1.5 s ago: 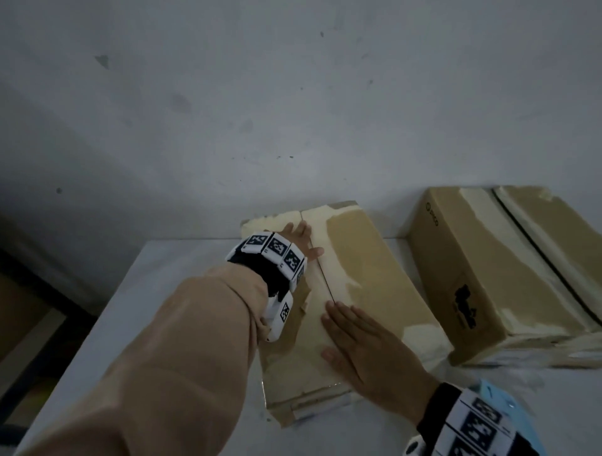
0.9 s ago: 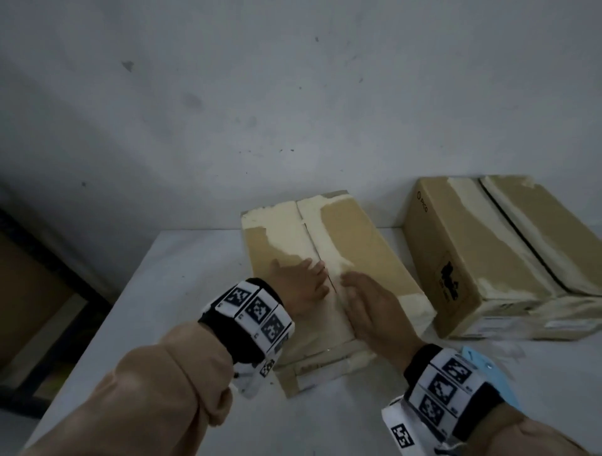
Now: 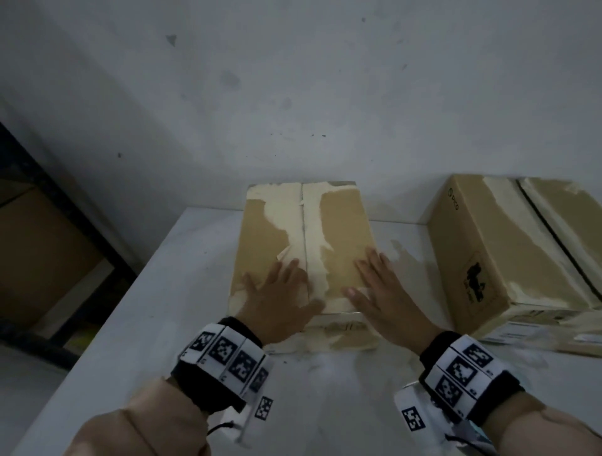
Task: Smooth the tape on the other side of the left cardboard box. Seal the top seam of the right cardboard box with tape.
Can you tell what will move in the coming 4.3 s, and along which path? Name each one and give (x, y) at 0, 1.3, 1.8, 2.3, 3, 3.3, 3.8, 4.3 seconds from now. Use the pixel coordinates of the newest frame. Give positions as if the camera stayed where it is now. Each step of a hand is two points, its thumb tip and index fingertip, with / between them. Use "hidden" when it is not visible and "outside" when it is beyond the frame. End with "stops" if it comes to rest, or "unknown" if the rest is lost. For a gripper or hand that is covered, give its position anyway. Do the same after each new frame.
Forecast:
cardboard box with white side label: (303, 259) (203, 227) (201, 227) (215, 232) stops
cardboard box with dark top seam: (519, 261) (519, 261) (519, 261) (519, 261) (519, 261) (519, 261) (519, 261) (511, 275)
blue tape dispenser with tape roll: (479, 409) (479, 409) (479, 409) (479, 409) (479, 409) (586, 413) outside outside
left hand: (327, 300)/(307, 280) (221, 220)/(199, 211) (232, 220)/(226, 206) (441, 305)/(428, 277) (475, 316)/(453, 286) (464, 274)/(441, 248) (526, 259)/(511, 226) (542, 290)/(500, 258)
right hand: (345, 290)/(355, 255) (231, 283)/(236, 227) (330, 288)/(344, 243) (507, 407)/(502, 361) outside/(521, 388) outside outside outside

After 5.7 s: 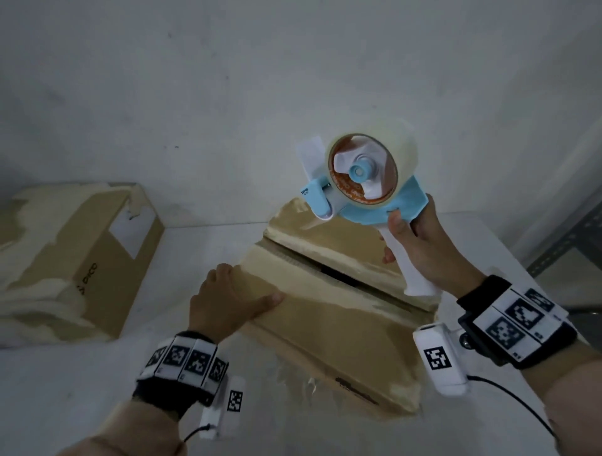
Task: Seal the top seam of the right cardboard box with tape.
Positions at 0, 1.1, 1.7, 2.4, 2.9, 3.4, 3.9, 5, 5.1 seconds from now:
blue tape dispenser with tape roll: (371, 186) (332, 183) (326, 177) (315, 196) (303, 211) (292, 215) (293, 222) stops
left hand: (281, 295)/(236, 274) (292, 261)/(277, 240) (271, 203)/(283, 221) (261, 223)/(269, 230) (237, 219)/(236, 233) (238, 229)/(231, 239) (252, 250)/(247, 259) (260, 248)/(263, 273) (258, 248)/(256, 275)
right hand: (391, 214)/(394, 206) (354, 204)/(356, 196) (355, 197)/(351, 186) (341, 210)/(341, 178) (332, 225)/(332, 201) (310, 231)/(321, 211) (303, 241)/(314, 217) stops

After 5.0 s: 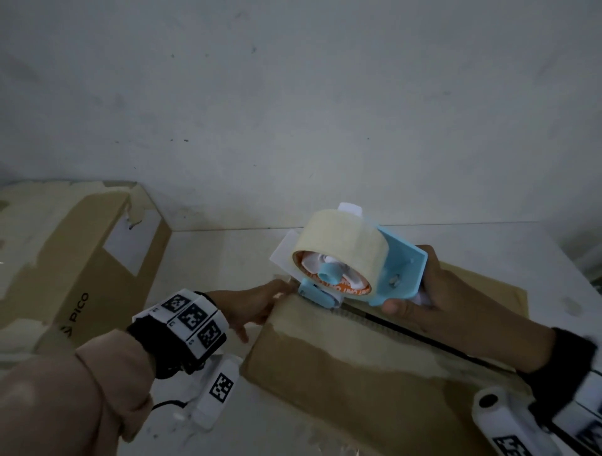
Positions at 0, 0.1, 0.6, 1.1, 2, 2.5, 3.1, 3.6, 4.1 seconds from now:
cardboard box with dark top seam: (386, 357) (386, 357) (386, 357) (403, 366) (381, 369) (381, 366) (381, 362) (419, 358) (419, 358)
blue tape dispenser with tape roll: (348, 263) (348, 263) (350, 269) (405, 293) (412, 302) (524, 359) (471, 320) (537, 349) (563, 395)
left hand: (295, 280)/(295, 305) (293, 281)/(286, 307) (305, 310)/(297, 269) (303, 300)/(298, 266) (328, 295)/(327, 269) (371, 332)/(343, 288) (457, 432)/(383, 308) (437, 414)/(369, 297) (441, 429)/(371, 298)
right hand: (379, 304)/(384, 255) (378, 303)/(385, 258) (381, 306)/(378, 249) (433, 341)/(461, 308) (450, 374)/(448, 291) (572, 446)/(560, 362) (511, 391)/(509, 323) (573, 437)/(566, 366) outside/(591, 399)

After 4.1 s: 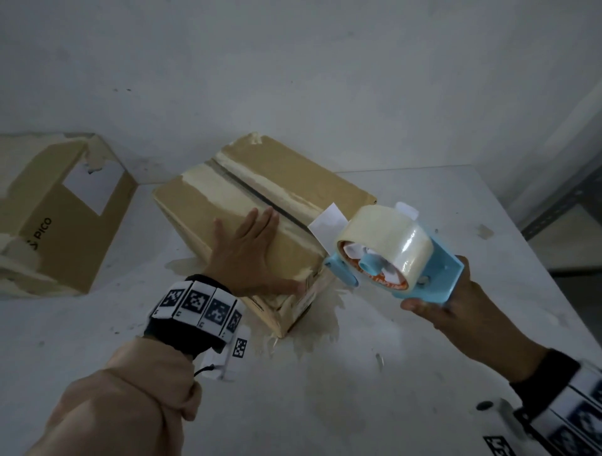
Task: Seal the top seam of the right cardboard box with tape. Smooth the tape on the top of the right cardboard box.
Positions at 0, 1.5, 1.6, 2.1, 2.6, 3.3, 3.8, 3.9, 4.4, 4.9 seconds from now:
cardboard box with dark top seam: (263, 224) (263, 224) (263, 224) (263, 224) (263, 224) (263, 224) (263, 224) (263, 224) (263, 224) (252, 203)
blue tape dispenser with tape roll: (393, 256) (389, 266) (391, 263) (408, 295) (386, 297) (411, 302) stops
left hand: (306, 288)/(279, 210) (319, 276)/(322, 227) (319, 275)/(322, 226) (337, 235)/(320, 206) (339, 242)/(321, 205) (276, 230)/(282, 209) (258, 195)/(251, 172) (265, 204)/(257, 179) (280, 249)/(278, 217) (249, 244)/(246, 250)
right hand: (406, 308)/(424, 264) (389, 321)/(417, 285) (389, 317)/(416, 285) (413, 332)/(444, 286) (397, 340)/(416, 298) (296, 268)/(302, 250) (295, 275)/(295, 247) (294, 275)/(294, 246) (292, 272)/(295, 245) (253, 245)/(267, 235)

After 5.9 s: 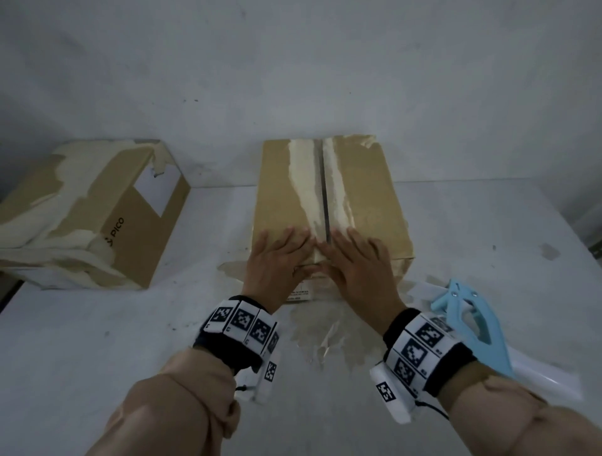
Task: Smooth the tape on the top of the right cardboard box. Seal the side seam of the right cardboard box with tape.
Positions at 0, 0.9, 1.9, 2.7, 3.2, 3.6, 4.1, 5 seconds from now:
blue tape dispenser with tape roll: (472, 327) (453, 337) (443, 258) (357, 165) (350, 182) (331, 189) (338, 192) (314, 221)
left hand: (314, 274)/(303, 261) (319, 253)/(300, 227) (323, 254)/(302, 252) (275, 182)/(291, 201) (281, 213)/(291, 216) (277, 225)/(282, 220) (246, 238)/(247, 246) (238, 251)/(239, 263)
right hand: (323, 264)/(322, 247) (451, 357)/(474, 316) (514, 294)/(472, 270) (367, 184)/(376, 161) (366, 194)/(367, 163) (346, 231)/(352, 154) (371, 228)/(365, 159) (338, 267)/(338, 198)

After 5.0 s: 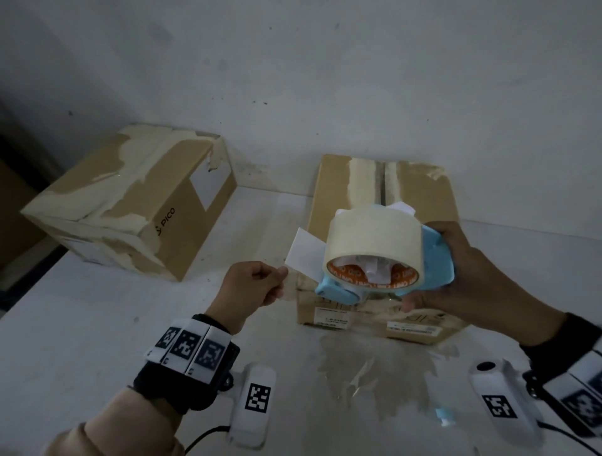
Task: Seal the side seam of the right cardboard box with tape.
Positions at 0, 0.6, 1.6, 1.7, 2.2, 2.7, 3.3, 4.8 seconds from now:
cardboard box with dark top seam: (381, 244) (381, 244) (376, 237) (375, 236) (370, 238) (375, 234) (387, 237) (391, 241)
blue tape dispenser with tape roll: (378, 256) (380, 257) (333, 233) (327, 230) (432, 254) (440, 259) (443, 263) (578, 319)
left hand: (284, 266)/(284, 280) (297, 276)/(285, 272) (300, 245)/(304, 250) (294, 247)/(298, 255) (292, 243)/(295, 240) (331, 259)/(309, 231) (357, 267)/(306, 232) (427, 286)/(368, 249)
right hand: (406, 317)/(414, 238) (414, 313)/(413, 239) (361, 276)/(374, 214) (354, 270)/(369, 208) (487, 310)/(478, 229) (471, 317)/(476, 245) (480, 317)/(485, 255) outside

